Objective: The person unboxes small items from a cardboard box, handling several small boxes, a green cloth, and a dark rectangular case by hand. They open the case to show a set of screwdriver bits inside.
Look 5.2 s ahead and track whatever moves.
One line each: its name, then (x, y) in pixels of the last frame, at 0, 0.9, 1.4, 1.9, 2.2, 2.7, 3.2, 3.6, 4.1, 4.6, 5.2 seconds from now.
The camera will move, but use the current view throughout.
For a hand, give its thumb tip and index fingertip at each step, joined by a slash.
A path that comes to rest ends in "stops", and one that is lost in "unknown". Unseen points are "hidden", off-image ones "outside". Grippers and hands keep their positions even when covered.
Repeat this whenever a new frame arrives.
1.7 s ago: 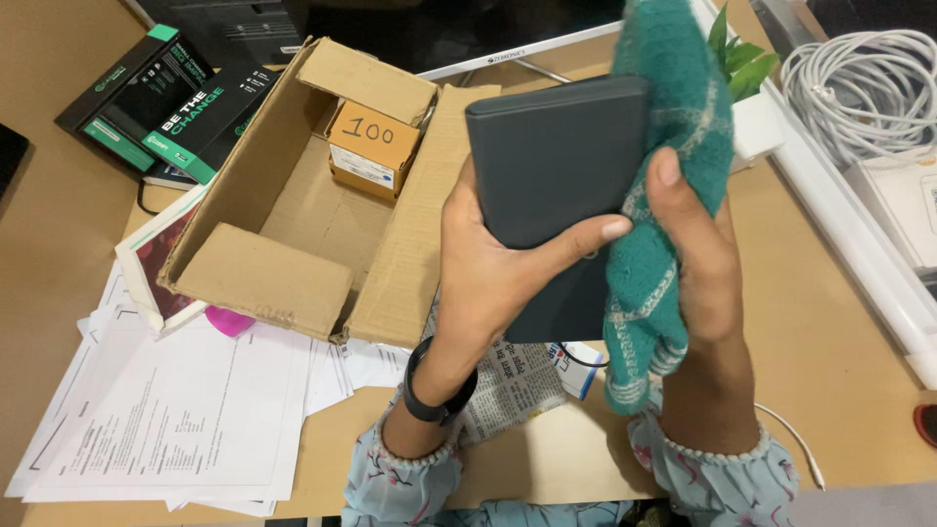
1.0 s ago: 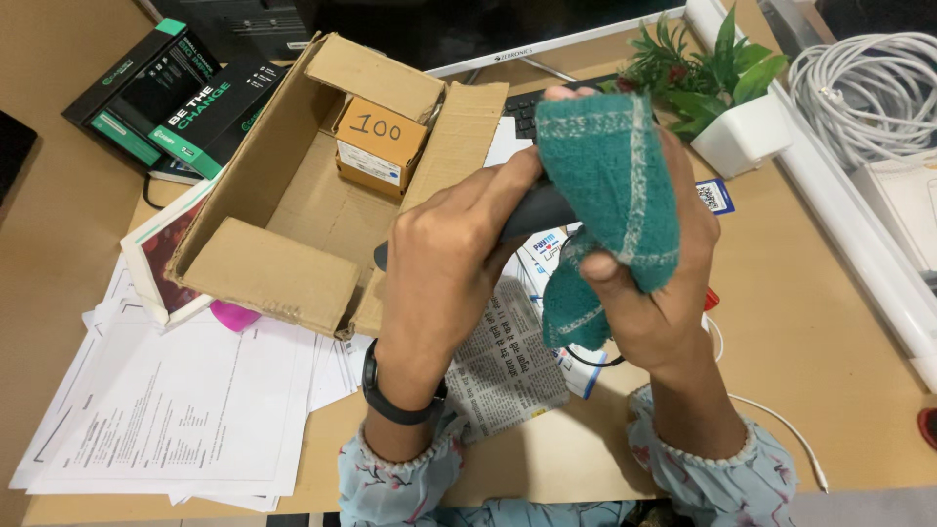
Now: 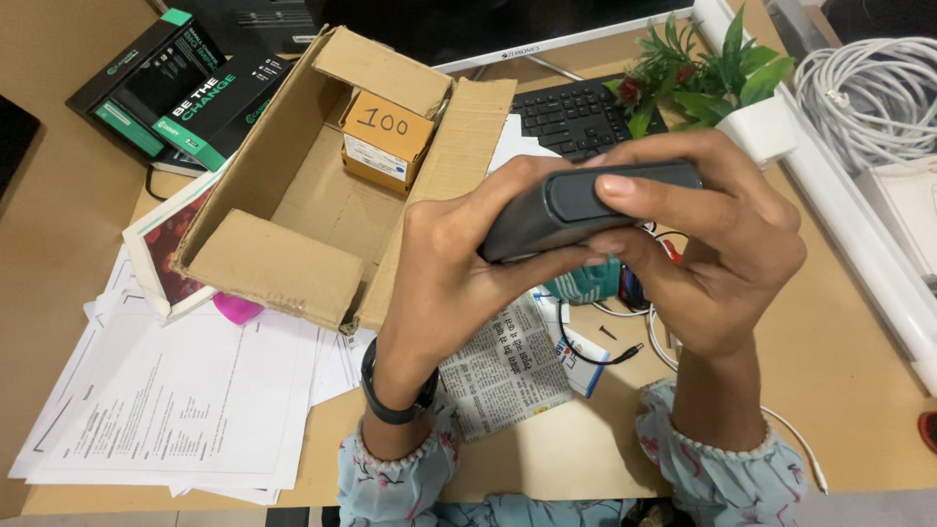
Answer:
dark grey AGARO screwdriver case: (583, 209) (601, 218) (608, 275) (618, 248) (601, 236) (608, 239) (579, 202) (494, 176) (510, 171) (601, 227) (607, 228)
left hand: (601, 257)/(574, 177) (616, 267)/(593, 173) (622, 213)/(620, 176) (600, 176)/(626, 182) (590, 161)/(654, 179) (595, 168)/(661, 177) (535, 138)/(595, 136) (431, 119)/(486, 98) (457, 115)/(491, 105) (620, 185)/(610, 132) (658, 233)/(667, 214)
right hand: (579, 238)/(609, 182) (598, 230)/(609, 189) (630, 149)/(608, 128) (667, 118)/(622, 127) (662, 110)/(619, 117) (689, 106)/(655, 110) (689, 137)/(658, 66) (530, 273)/(533, 139) (567, 264)/(566, 138) (617, 168)/(635, 96) (663, 128)/(655, 99)

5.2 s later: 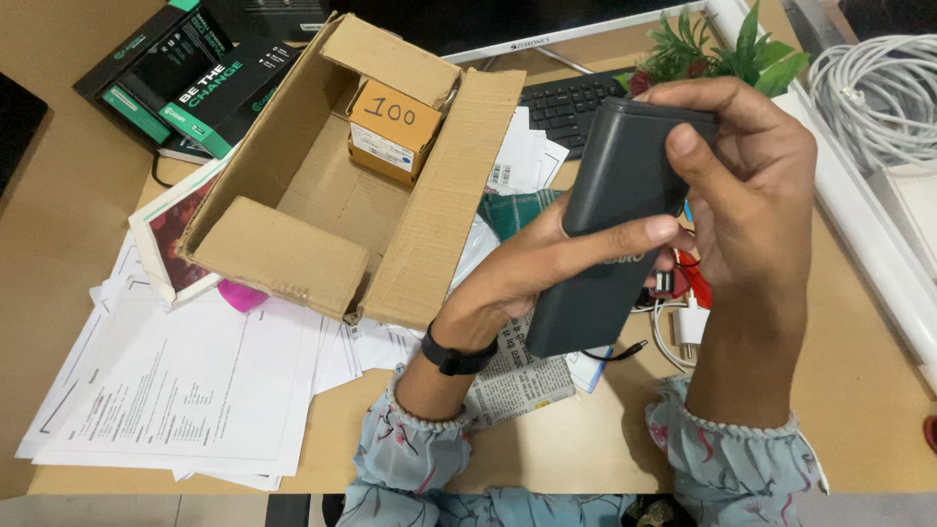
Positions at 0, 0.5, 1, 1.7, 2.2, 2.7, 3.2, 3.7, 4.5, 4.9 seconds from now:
dark grey AGARO screwdriver case: (612, 222) (591, 221) (574, 252) (570, 261) (569, 263) (566, 265) stops
screwdriver bit tray: hidden hidden hidden (699, 168) (691, 169) (686, 178) (691, 174) (726, 163) (746, 154) (744, 155)
left hand: (662, 228)/(672, 210) (650, 229)/(641, 187) (612, 301)/(617, 281) (596, 300)/(611, 287) (581, 293)/(605, 285) (580, 298)/(608, 289) (581, 294)/(590, 278) (582, 301)/(577, 284) (580, 302)/(556, 290) (581, 302)/(554, 290)
right hand: (670, 121)/(663, 92) (659, 121)/(662, 113) (671, 207)/(669, 162) (761, 140)/(763, 120) (761, 133)/(755, 119) (740, 156)/(737, 123) (752, 154)/(749, 121) (834, 118)/(821, 118) (887, 109)/(862, 108) (883, 129)/(858, 116)

